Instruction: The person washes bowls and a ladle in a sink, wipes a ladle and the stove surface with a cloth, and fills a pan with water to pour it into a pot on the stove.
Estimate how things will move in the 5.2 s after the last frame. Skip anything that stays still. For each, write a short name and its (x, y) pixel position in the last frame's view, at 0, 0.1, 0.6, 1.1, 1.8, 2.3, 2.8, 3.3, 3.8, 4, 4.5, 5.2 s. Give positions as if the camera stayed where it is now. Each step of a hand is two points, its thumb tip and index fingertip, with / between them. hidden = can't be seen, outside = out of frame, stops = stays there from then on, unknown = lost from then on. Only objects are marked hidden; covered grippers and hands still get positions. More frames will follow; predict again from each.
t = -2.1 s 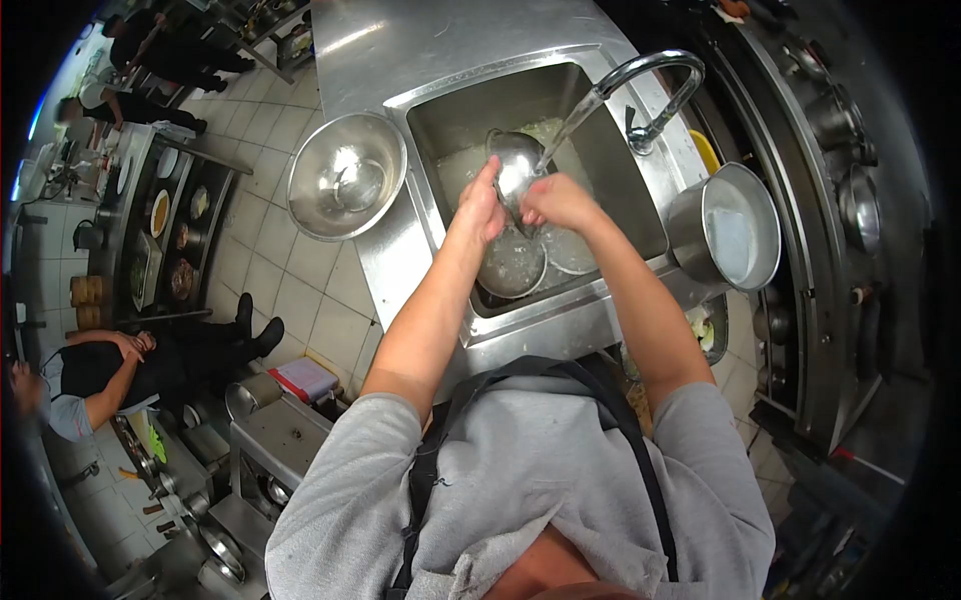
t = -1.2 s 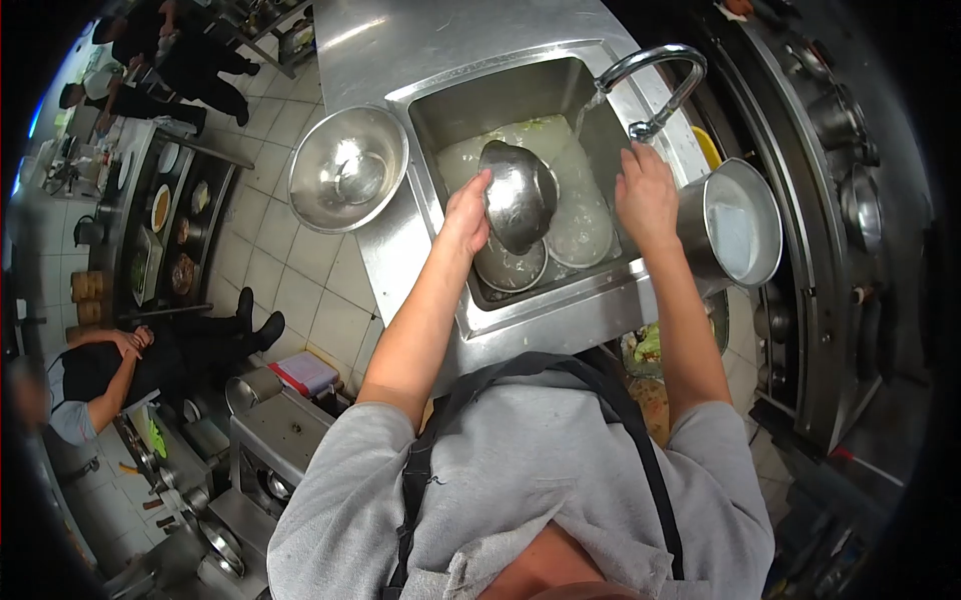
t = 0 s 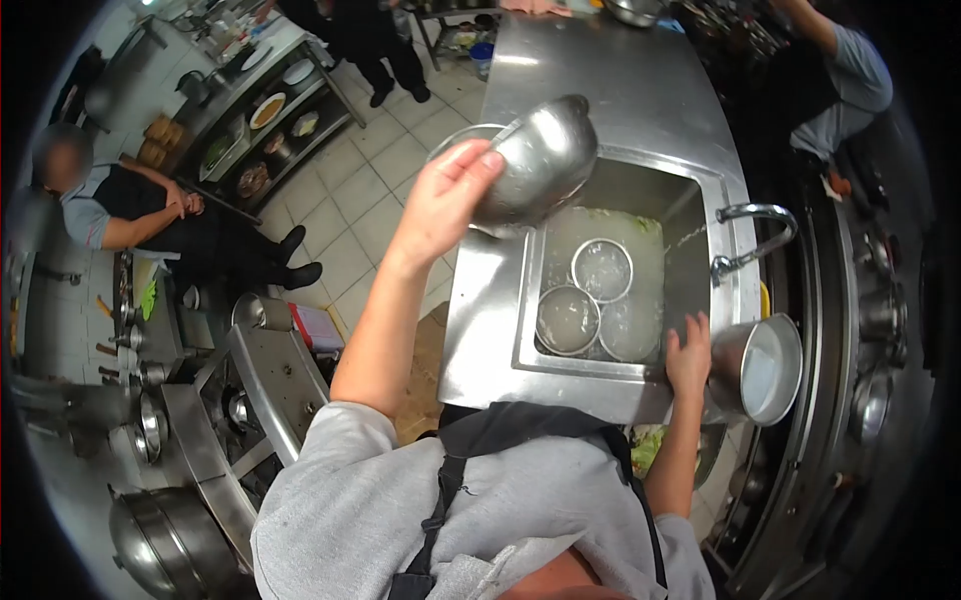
small steel bowl: (538, 162) (519, 164) (489, 174) (391, 244) (294, 327) (158, 425) (151, 424) (151, 424) (151, 424) (151, 424) (151, 424) hidden
large steel bowl: (458, 147) (458, 147) (486, 174) (580, 226) (286, 333) (157, 427) stops
left hand: (501, 156)/(513, 155) (512, 177)/(512, 173) (454, 194)/(451, 207) (523, 177)/(547, 148) (292, 371)/(300, 372) (162, 441)/(164, 436) (152, 425)/(161, 421) (264, 451)/(270, 449) (454, 442)/(470, 442) (474, 453)/(488, 450) (522, 493)/(530, 488) (567, 541)/(572, 533)
right hand: (676, 331)/(691, 313) (668, 341)/(679, 325) (658, 347)/(662, 342) (655, 348)/(659, 345) (516, 292)/(516, 285) (375, 328)/(378, 320) (330, 280)/(332, 277) (289, 291)/(296, 292) (281, 341)/(285, 341) (296, 370)/(299, 367) (336, 468)/(339, 462) (448, 596)/(446, 590)

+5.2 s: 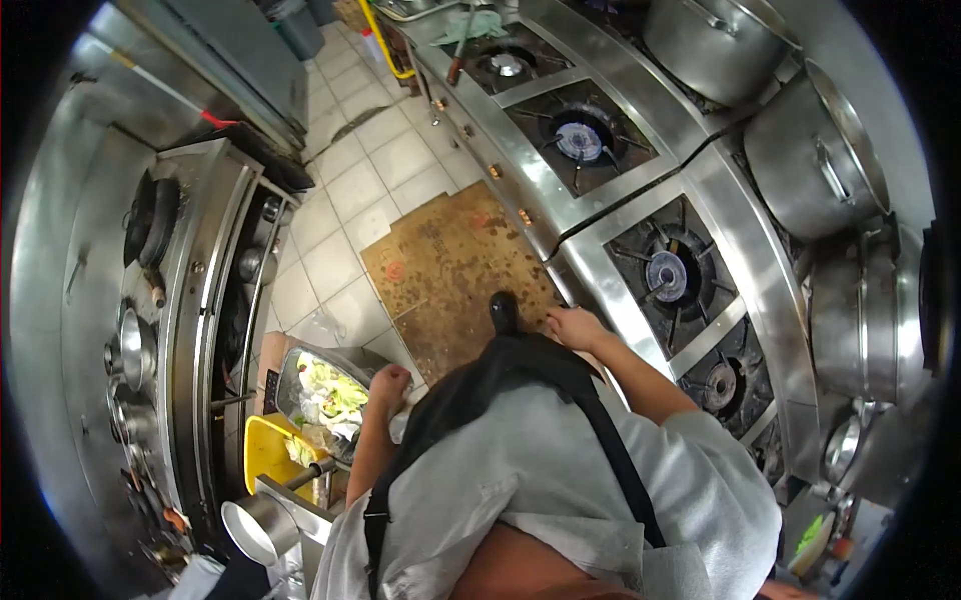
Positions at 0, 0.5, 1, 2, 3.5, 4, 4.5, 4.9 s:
small metal spoon: hidden hidden hidden (426, 5) outside outside outside outside
left hand: (409, 370)/(406, 373) (370, 335)/(367, 341) (307, 298)/(306, 300) (291, 153)/(288, 157) outside outside outside outside
right hand: (547, 316)/(551, 315) (475, 207)/(482, 213) (460, 201)/(470, 200) (495, 179)/(495, 183) (416, 207)/(414, 212) (427, 193)/(424, 200) (432, 137)/(436, 147) (441, 60)/(456, 59)

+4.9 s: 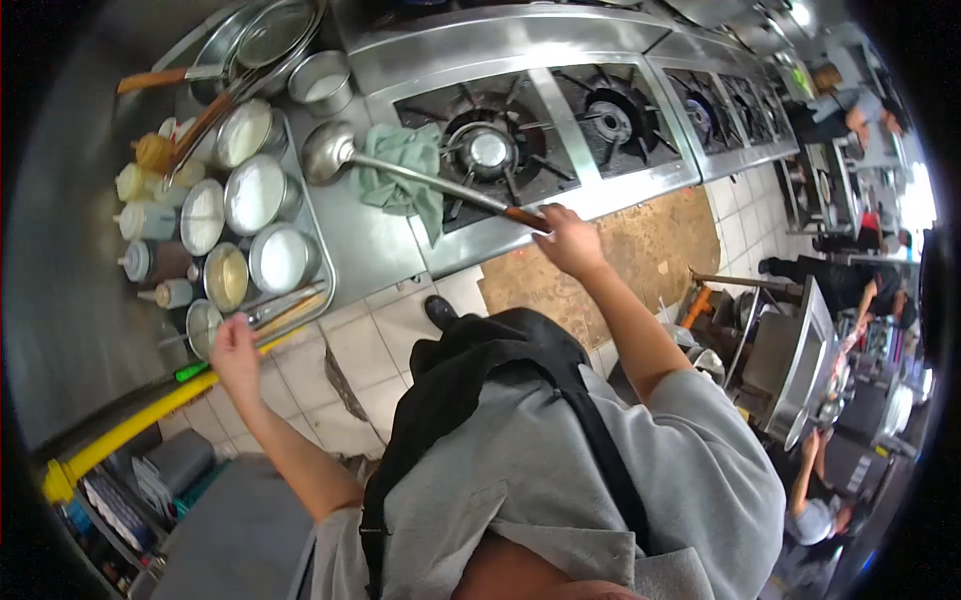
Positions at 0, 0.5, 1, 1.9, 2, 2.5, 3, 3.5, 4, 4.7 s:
long steel ladle with wooden handle: (428, 180) (431, 182) (605, 258) (702, 237) (708, 276) (768, 234) (740, 180) (765, 336) (795, 367) (787, 303)
green cloth: (401, 169) (401, 169) (416, 183) (742, 311) (776, 292) (769, 355) (761, 313) (723, 339) (745, 429) (660, 311)
left hand: (238, 314)/(244, 316) (391, 245)/(378, 238) (432, 191)/(411, 175) (764, 258)/(759, 262) (801, 254)/(802, 263) (776, 358)/(778, 350) (786, 300)/(780, 301) (716, 368)/(721, 345) (754, 435)/(753, 414) (678, 307)/(673, 297)
right hand: (540, 232)/(545, 210) (525, 246)/(529, 246) (622, 359)/(625, 368) (701, 374)/(705, 384) (703, 409)/(705, 414) (793, 353)/(785, 332) (741, 368)/(757, 332) (800, 345)/(792, 339) (840, 393)/(830, 391) (737, 326)/(729, 334)

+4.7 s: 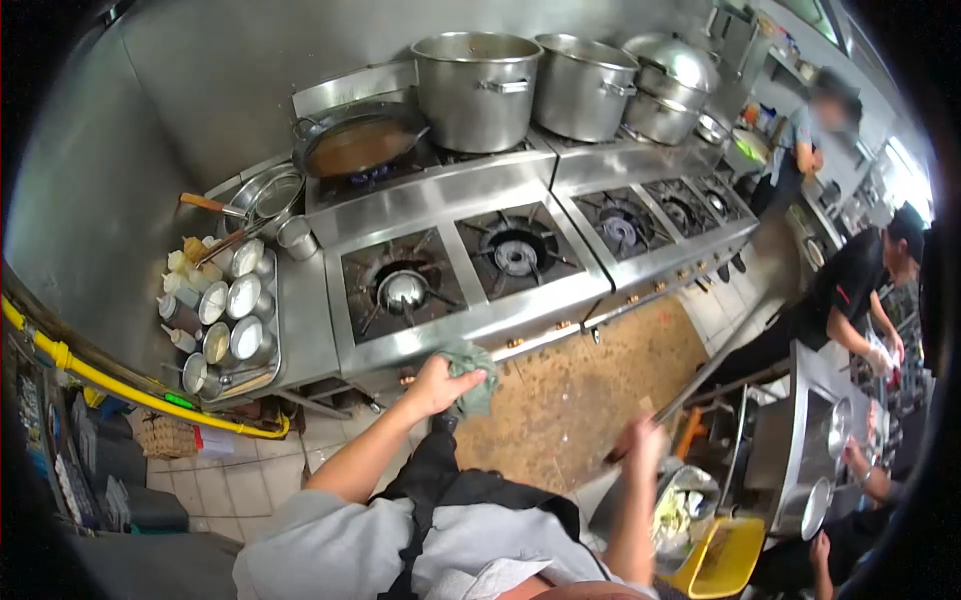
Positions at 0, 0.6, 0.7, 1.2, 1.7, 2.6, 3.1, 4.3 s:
long steel ladle with wooden handle: (713, 363) (618, 326) (617, 321) (608, 331) (618, 342) (611, 399) (624, 454) (564, 391)
green cloth: (468, 375) (424, 272) (420, 252) (434, 239) (479, 274) (373, 338) (514, 408) (318, 276)
left hand: (484, 368)/(483, 363) (431, 254)/(431, 250) (429, 229)/(428, 224) (442, 240)/(439, 237) (462, 253)/(467, 254) (389, 347)/(386, 335) (507, 390)/(508, 381) (318, 280)/(313, 274)
right hand: (641, 406)/(633, 418) (583, 390)/(585, 403) (580, 383)/(582, 396) (572, 390)/(571, 399) (583, 399)/(583, 407) (583, 453)/(584, 463) (578, 520)/(580, 523) (528, 460)/(527, 468)

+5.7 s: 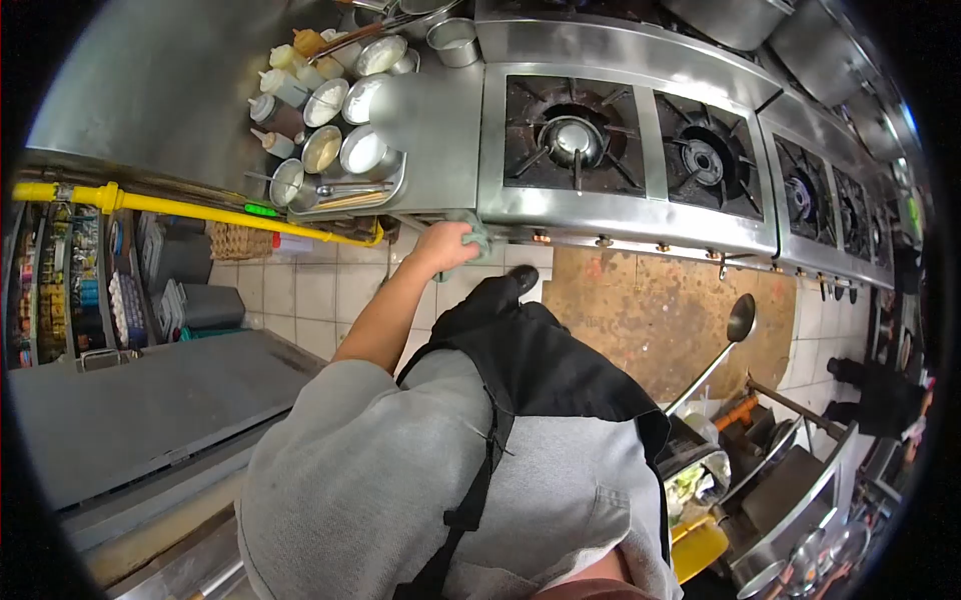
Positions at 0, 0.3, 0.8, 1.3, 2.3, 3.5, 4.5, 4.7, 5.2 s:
long steel ladle with wooden handle: (706, 372) (710, 385) (773, 275) (548, 142) (511, 119) stops
green cloth: (470, 235) (456, 154) (434, 136) stops
left hand: (474, 246)/(465, 232) (444, 158)/(439, 131) (591, 244)/(616, 212) (471, 189)/(461, 196) (520, 254)/(517, 243) (584, 314)/(578, 308) (718, 315)/(714, 307) (734, 333)/(729, 325) (759, 350)/(757, 342)
right hand: (647, 414)/(640, 419) (639, 424)/(633, 424) (681, 247)/(680, 254) (559, 262)/(566, 272) (577, 403)/(574, 411) (559, 494)/(551, 495) (665, 454)/(658, 456) (707, 441)/(700, 444) (728, 420)/(721, 422)

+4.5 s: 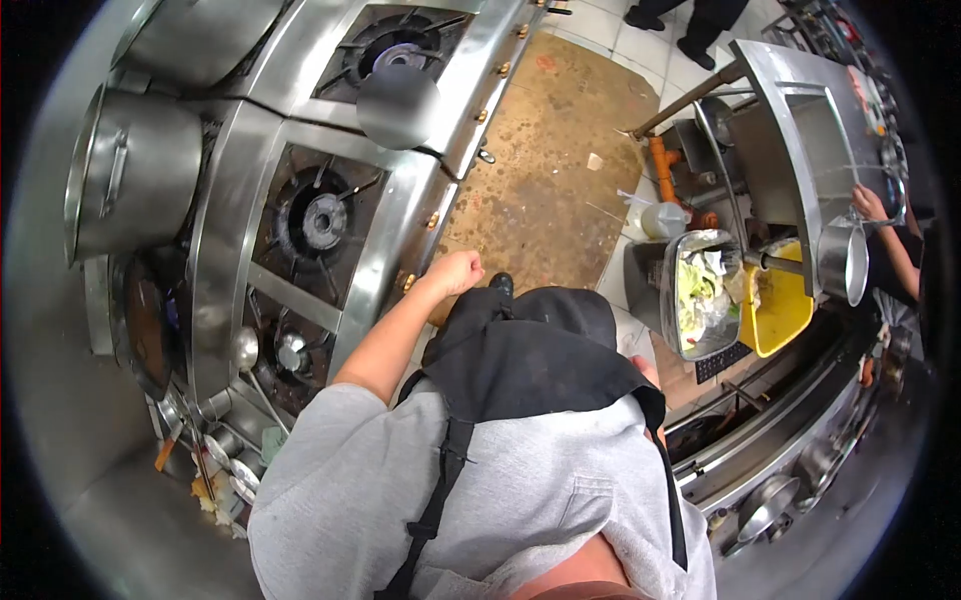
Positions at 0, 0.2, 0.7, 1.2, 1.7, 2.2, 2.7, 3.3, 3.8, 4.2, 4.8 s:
frying pan with black handle: hidden hidden hidden hidden hidden (535, 107) (633, 81) (639, 190) (645, 189) (644, 177) (782, 93)
left hand: (482, 269)/(473, 267) (512, 250)/(503, 249) (558, 201)/(546, 201) (502, 141)/(504, 154) (479, 131)/(485, 136) (564, 162)/(563, 167) (640, 176)/(631, 174) (435, 210)/(434, 225) (431, 214)/(432, 224) (474, 227)/(473, 236) (671, 131)/(659, 118)
right hand: (622, 357)/(623, 361) (625, 328)/(628, 325) (628, 264)/(634, 257) (606, 256)/(618, 246) (610, 261)/(623, 248) (613, 256)/(623, 247) (616, 138)/(606, 146) (676, 250)/(684, 258) (673, 254)/(682, 259) (687, 244)/(690, 248) (765, 175)/(764, 183)

